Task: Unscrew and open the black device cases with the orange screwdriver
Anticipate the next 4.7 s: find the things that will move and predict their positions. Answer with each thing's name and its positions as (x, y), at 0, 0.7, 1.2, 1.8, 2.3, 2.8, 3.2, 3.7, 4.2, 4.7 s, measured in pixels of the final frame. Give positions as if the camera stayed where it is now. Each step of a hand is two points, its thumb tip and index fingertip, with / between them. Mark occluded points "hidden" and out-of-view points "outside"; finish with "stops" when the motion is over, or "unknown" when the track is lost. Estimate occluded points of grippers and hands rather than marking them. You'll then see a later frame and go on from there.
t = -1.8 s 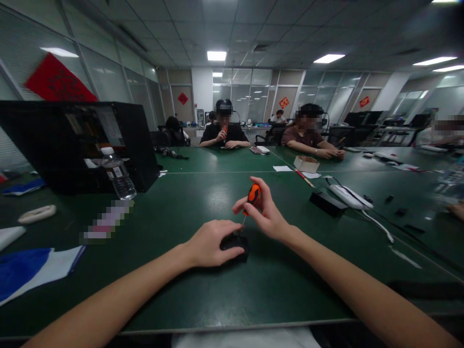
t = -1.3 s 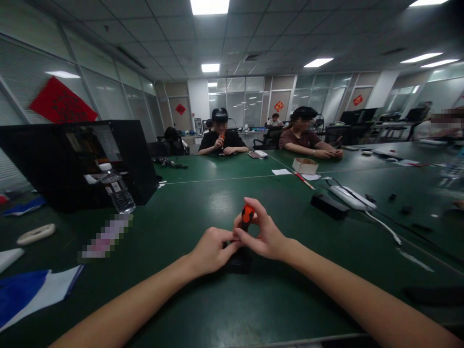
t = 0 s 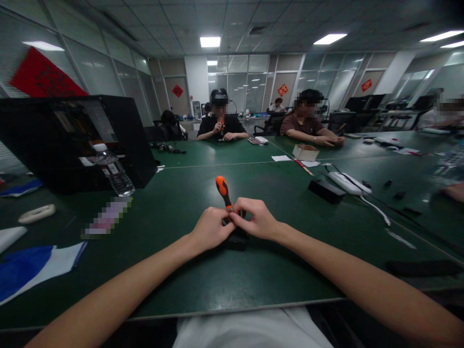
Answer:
orange and black screwdriver: (227, 201) (231, 207) (234, 214) (234, 204) (234, 207) (232, 207) (227, 210) (223, 212) (225, 208) (222, 212)
left hand: (235, 221)/(235, 226) (233, 225)/(237, 226) (232, 230)/(238, 229) (234, 221)/(235, 229) (231, 223)/(230, 234) (230, 226)/(228, 233) (224, 216)/(232, 215) (229, 224)/(226, 219) (228, 223)/(228, 216) (233, 231)/(231, 226)
right hand: (231, 217)/(236, 219) (234, 222)/(239, 222) (232, 228)/(231, 218) (236, 218)/(236, 190) (233, 221)/(243, 184) (231, 221)/(238, 184) (234, 219)/(228, 193) (216, 224)/(216, 209) (220, 217)/(218, 213) (219, 224)/(218, 219)

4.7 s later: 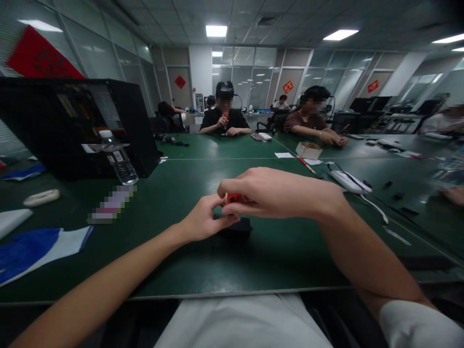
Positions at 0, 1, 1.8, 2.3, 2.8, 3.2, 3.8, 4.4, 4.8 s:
orange and black screwdriver: (231, 200) (223, 211) (239, 206) (250, 203) (258, 202) (258, 205) (260, 203) (252, 211) (244, 218)
black device case with green circuit board: (234, 228) hidden (232, 233) (228, 228) (222, 212) (224, 213) (224, 212) (221, 217) (225, 217)
flat black case lid: (234, 223) hidden (232, 228) (227, 223) (222, 208) (224, 209) (223, 208) (221, 214) (225, 213)
left hand: (239, 220)/(237, 215) (230, 220)/(225, 218) (238, 224)/(240, 219) (236, 217)/(236, 216) (232, 218)/(229, 201) (234, 217)/(232, 201) (233, 216)/(231, 201) (230, 227)/(230, 210) (235, 222)/(234, 210)
right hand: (228, 211)/(227, 206) (221, 218)/(221, 220) (240, 197)/(234, 205) unknown

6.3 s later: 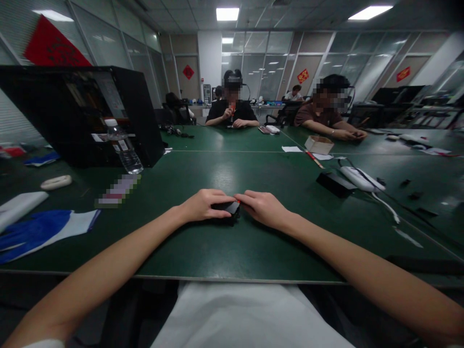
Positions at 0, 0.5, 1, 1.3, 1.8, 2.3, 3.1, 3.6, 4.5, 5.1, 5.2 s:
orange and black screwdriver: (240, 201) (239, 202) (240, 202) (241, 199) (252, 192) (243, 192) stops
flat black case lid: (228, 206) (228, 207) (228, 205) (222, 198) (218, 200) (221, 201) (226, 197) (229, 197) stops
left hand: (230, 217)/(236, 202) (229, 217)/(236, 201) (230, 215)/(235, 200) (226, 202)/(234, 194) (223, 206)/(227, 203) (222, 205)/(227, 202) (221, 216)/(230, 195) (228, 216)/(231, 202) stops
right hand: (241, 205)/(233, 200) (239, 208)/(230, 207) (241, 206)/(238, 203) (240, 204)/(237, 202) (253, 195)/(253, 194) (239, 213)/(229, 206) (241, 201)/(238, 203) (243, 199)/(242, 202) stops

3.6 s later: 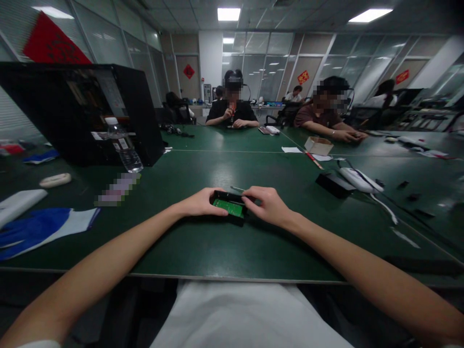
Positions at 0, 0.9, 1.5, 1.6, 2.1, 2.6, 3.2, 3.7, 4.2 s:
black device case with green circuit board: (228, 209) (229, 208) (230, 207) (230, 208) (229, 209) (229, 209) (287, 194) (366, 211) (364, 211)
flat black case lid: (229, 196) (229, 195) (229, 195) (229, 195) (230, 196) (231, 192) (218, 174) (194, 153) (249, 221)
left hand: (228, 216)/(231, 202) (229, 214)/(233, 199) (230, 215)/(233, 201) (231, 214)/(232, 202) (221, 184)/(222, 186) (223, 190)/(223, 190) (213, 177)/(213, 177) (191, 157)/(189, 159) (245, 233)/(251, 232)
right hand: (244, 199)/(242, 202) (244, 198)/(241, 199) (244, 199)/(241, 200) (244, 199)/(241, 200) (242, 199)/(240, 202) (237, 201)/(238, 201) (286, 201)/(284, 184) (358, 207)/(366, 201) (248, 224)/(235, 216)

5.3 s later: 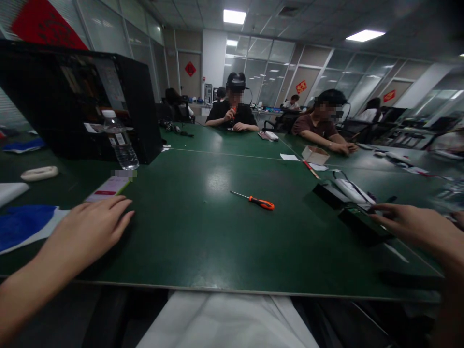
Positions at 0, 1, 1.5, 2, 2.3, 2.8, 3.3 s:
left hand: (130, 216)/(134, 207) (199, 196)/(191, 204) stops
right hand: (370, 213)/(370, 210) (361, 212)/(362, 209) (368, 202)/(366, 202) (363, 206)/(351, 210) stops

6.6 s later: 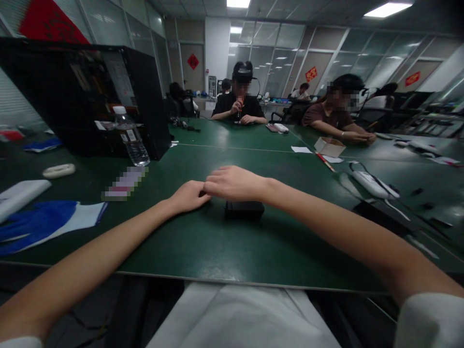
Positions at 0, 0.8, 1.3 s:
orange and black screwdriver: hidden (263, 189) (280, 169)
right hand: (210, 192)/(209, 191) (264, 192)/(258, 190) (283, 162)/(282, 150)

